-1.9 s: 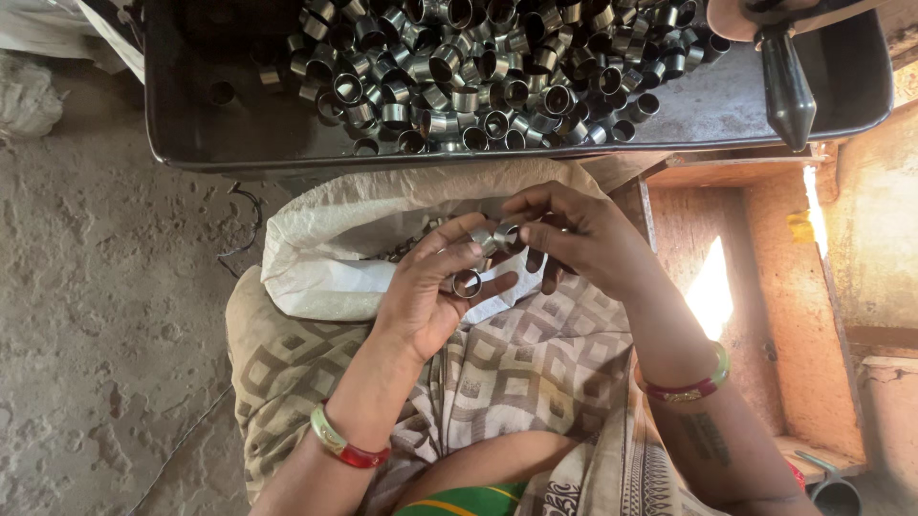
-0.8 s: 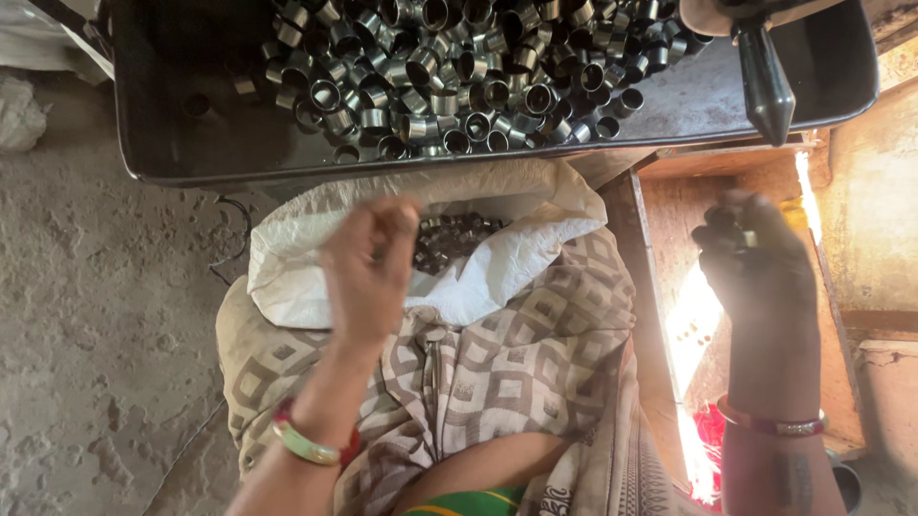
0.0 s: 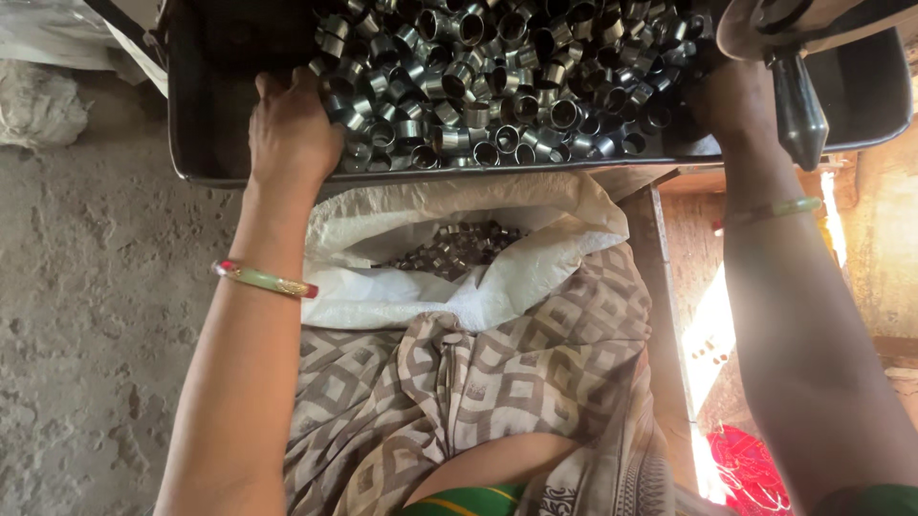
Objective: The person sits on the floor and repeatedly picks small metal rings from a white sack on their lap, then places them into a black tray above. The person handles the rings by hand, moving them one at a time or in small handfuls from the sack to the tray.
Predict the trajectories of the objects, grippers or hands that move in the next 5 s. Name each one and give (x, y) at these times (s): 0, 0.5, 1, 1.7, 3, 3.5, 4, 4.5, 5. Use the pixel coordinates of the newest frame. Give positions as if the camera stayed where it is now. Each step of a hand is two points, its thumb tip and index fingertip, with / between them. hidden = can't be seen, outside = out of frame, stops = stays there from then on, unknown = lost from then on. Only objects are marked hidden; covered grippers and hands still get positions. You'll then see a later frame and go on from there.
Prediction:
handful of metal rings: (327, 97) (314, 88) (420, 185) (432, 260) hidden hidden hidden hidden hidden
handful of metal rings: hidden (697, 137) (560, 228) (540, 279) (529, 292) (462, 287) (481, 299) (446, 270) hidden
left hand: (338, 128)/(307, 73) (311, 85)/(305, 62) (418, 195)/(423, 159) (415, 284)/(438, 225) (400, 265)/(384, 227) (437, 260)/(466, 258) (440, 265)/(475, 257) (422, 241)/(437, 226) (330, 130)/(274, 79)
right hand: (694, 86)/(703, 59) (695, 93)/(695, 83) (571, 246)/(556, 229) (550, 300)/(536, 284) (539, 310)/(521, 294) (474, 307)/(477, 266) (513, 239)/(475, 223) (626, 166)/(609, 139) (603, 114)/(677, 47)

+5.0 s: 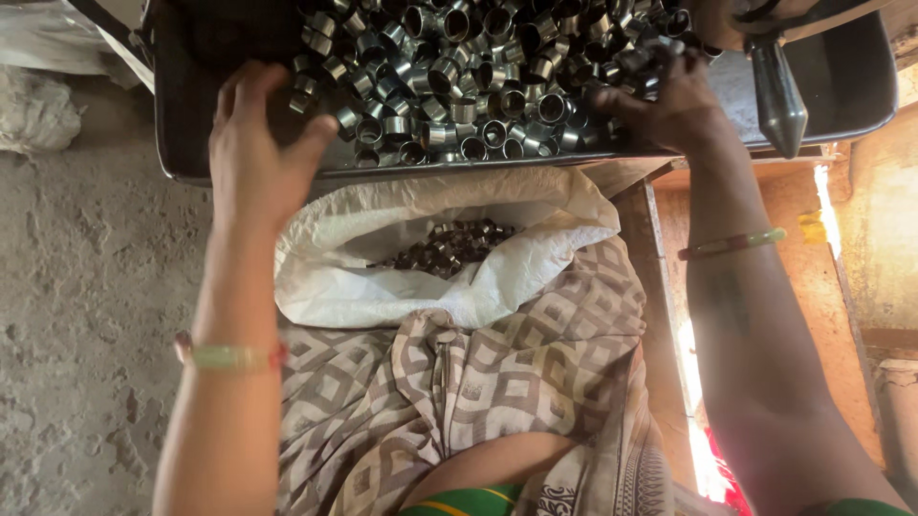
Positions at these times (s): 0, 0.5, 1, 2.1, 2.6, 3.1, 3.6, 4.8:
handful of metal rings: hidden (342, 109) (299, 94) (461, 250) (446, 286) (432, 262) hidden hidden
handful of metal rings: hidden (627, 100) (690, 75) (490, 232) hidden hidden hidden hidden
left hand: (329, 119)/(273, 69) (362, 147)/(340, 106) (301, 81)/(298, 66) (414, 231)/(465, 228) (462, 272)/(475, 244) (378, 228)/(435, 228) (367, 136)/(354, 125) (334, 88)/(337, 45)
right hand: (602, 103)/(677, 35) (603, 144)/(624, 81) (729, 41)/(710, 44) (480, 236)/(479, 216) (472, 278)/(494, 255) (688, 76)/(730, 56) (604, 78)/(668, 14) (717, 22)/(696, 31)

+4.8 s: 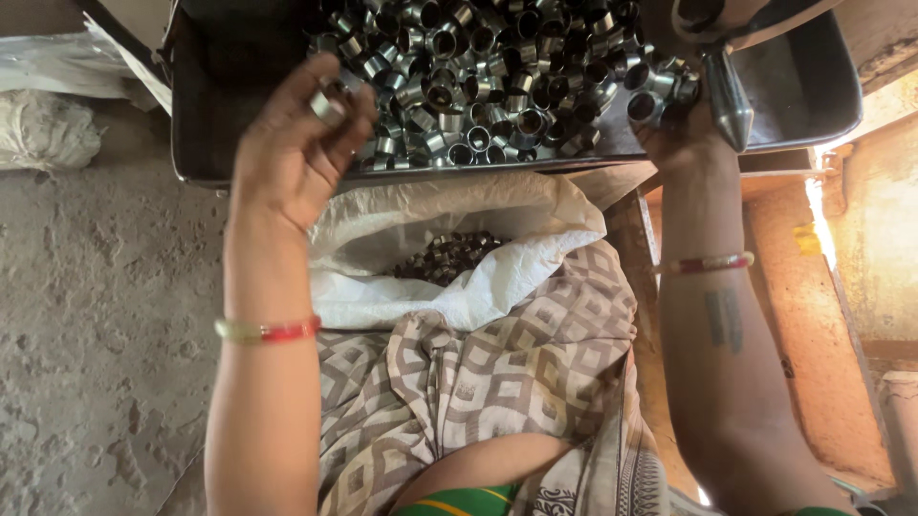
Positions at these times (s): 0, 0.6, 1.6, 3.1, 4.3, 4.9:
handful of metal rings: (330, 103) (460, 241) (436, 264) hidden hidden hidden
handful of metal rings: (660, 89) (487, 202) (497, 244) (495, 255) hidden hidden
left hand: (333, 104)/(336, 64) (450, 235)/(476, 212) (454, 261)/(469, 230) (412, 290)/(410, 281) (413, 291)/(413, 283) (414, 276)/(413, 267)
right hand: (694, 41)/(676, 49) (491, 209)/(486, 179) (480, 256)/(481, 233) (498, 238)/(469, 216) (902, 90)/(911, 97) outside

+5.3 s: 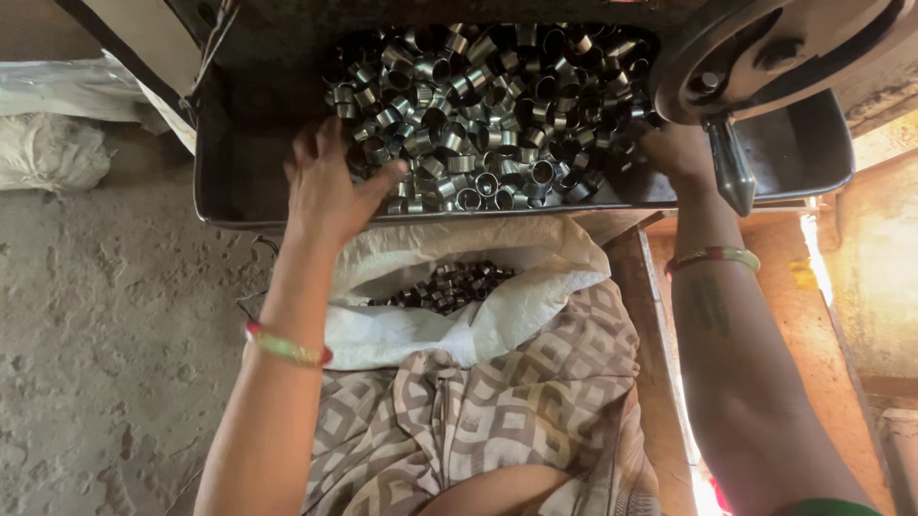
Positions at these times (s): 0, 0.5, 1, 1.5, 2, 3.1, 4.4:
handful of metal rings: hidden (359, 170) (316, 138) (358, 147) (431, 258) (466, 306) hidden
handful of metal rings: hidden (621, 155) (644, 132) (628, 129) (614, 139) (500, 281) (652, 219)
left hand: (403, 165)/(333, 102) (375, 212)/(341, 155) (284, 113)/(308, 109) (335, 127)/(346, 107) (428, 246)/(444, 223) (455, 276)/(486, 260) (431, 337)/(439, 331)
right hand: (636, 126)/(646, 109) (600, 173)/(636, 132) (638, 138)/(665, 114) (614, 140)/(639, 127) (594, 137)/(647, 136) (495, 313)/(496, 268) (672, 194)/(650, 196)

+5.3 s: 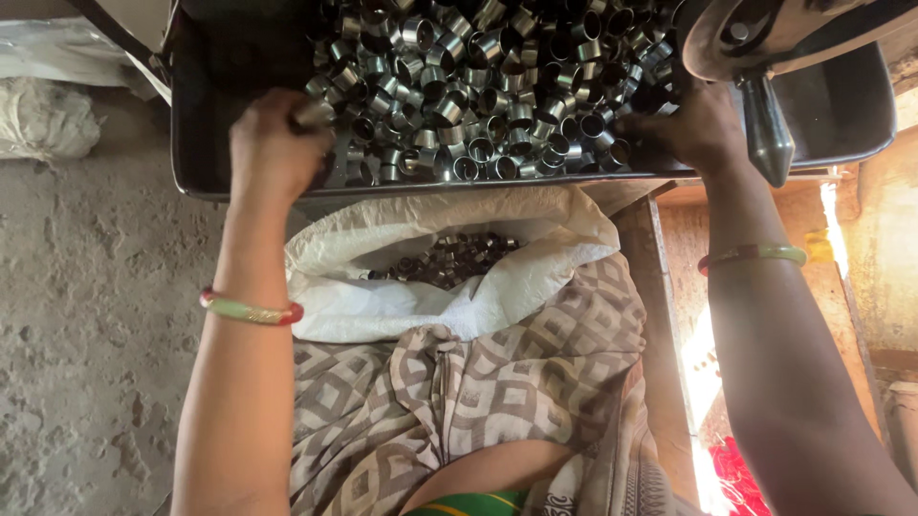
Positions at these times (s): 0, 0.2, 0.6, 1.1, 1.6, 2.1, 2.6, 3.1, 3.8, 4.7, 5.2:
handful of metal rings: (313, 115) (291, 115) (675, 399) hidden hidden hidden hidden hidden hidden hidden hidden
handful of metal rings: hidden hidden hidden hidden (315, 126) (390, 220) (437, 266) hidden hidden hidden hidden
handful of metal rings: hidden hidden hidden hidden hidden (719, 83) (637, 172) (577, 268) (539, 302) (495, 294) hidden
few metal rings: hidden hidden hidden hidden hidden hidden hidden hidden (327, 135) (472, 273) (452, 303)
left hand: (327, 130)/(306, 96) (304, 120)/(299, 107) (674, 421)/(679, 377) (367, 163)/(294, 105) (317, 116)/(310, 95) (372, 205)/(383, 191) (398, 239)/(434, 227) (372, 224)/(384, 216) (358, 178)/(332, 125) (472, 288)/(484, 251) (439, 285)/(455, 264)
right hand: (622, 122)/(650, 75) (620, 118)/(648, 64) (626, 115)/(669, 49) (623, 116)/(663, 53) (637, 106)/(667, 67) (788, 43)/(749, 43) (693, 128)/(653, 140) (625, 230)/(574, 244) (573, 268)/(530, 274) (522, 270)/(496, 260) (505, 253)/(502, 223)

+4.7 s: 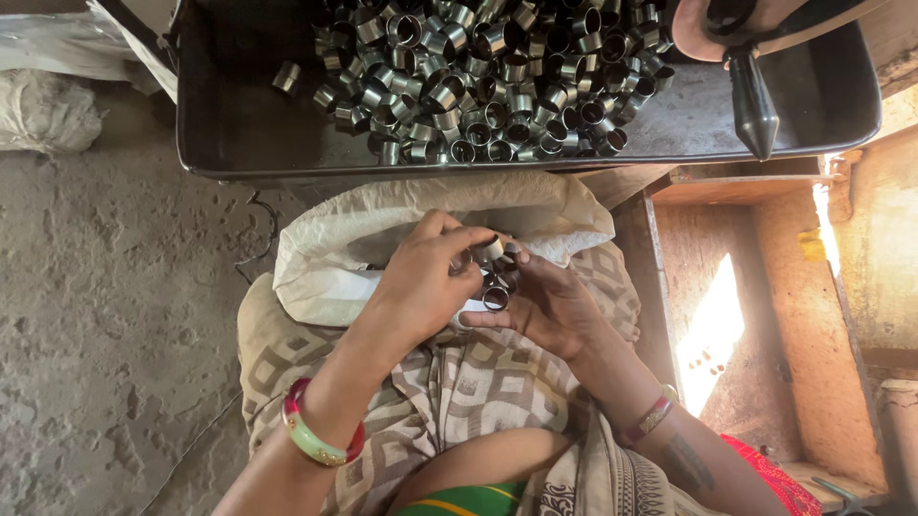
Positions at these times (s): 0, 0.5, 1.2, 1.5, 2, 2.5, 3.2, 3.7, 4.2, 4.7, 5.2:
few metal rings: (476, 255) (456, 281) (424, 274) (414, 274) (452, 273) (423, 282) (448, 294) (461, 301) (456, 293) (503, 273) (504, 292)
handful of metal rings: hidden hidden (599, 116) (620, 114) (522, 235) (467, 245) hidden hidden hidden hidden hidden
handful of metal rings: hidden hidden hidden hidden hidden hidden hidden hidden (652, 89) (539, 225) (550, 243)
left hand: (476, 270)/(488, 234) (445, 263)/(460, 244) (424, 250)/(431, 247) (415, 257)/(427, 246) (447, 256)/(462, 239) (416, 266)/(424, 250) (449, 265)/(458, 261) (460, 266)/(469, 269) (452, 257)/(473, 260) (495, 233)/(513, 232) (488, 252)/(516, 244)
right hand: (525, 254)/(500, 245) (509, 237)/(507, 208) (559, 145)/(646, 70) (616, 93)/(618, 80) (530, 228)/(509, 204) (491, 225)/(467, 211) (584, 156)/(614, 118) (578, 149)/(637, 69) (672, 83)/(673, 54) (537, 228)/(526, 199) (544, 249)/(538, 223)

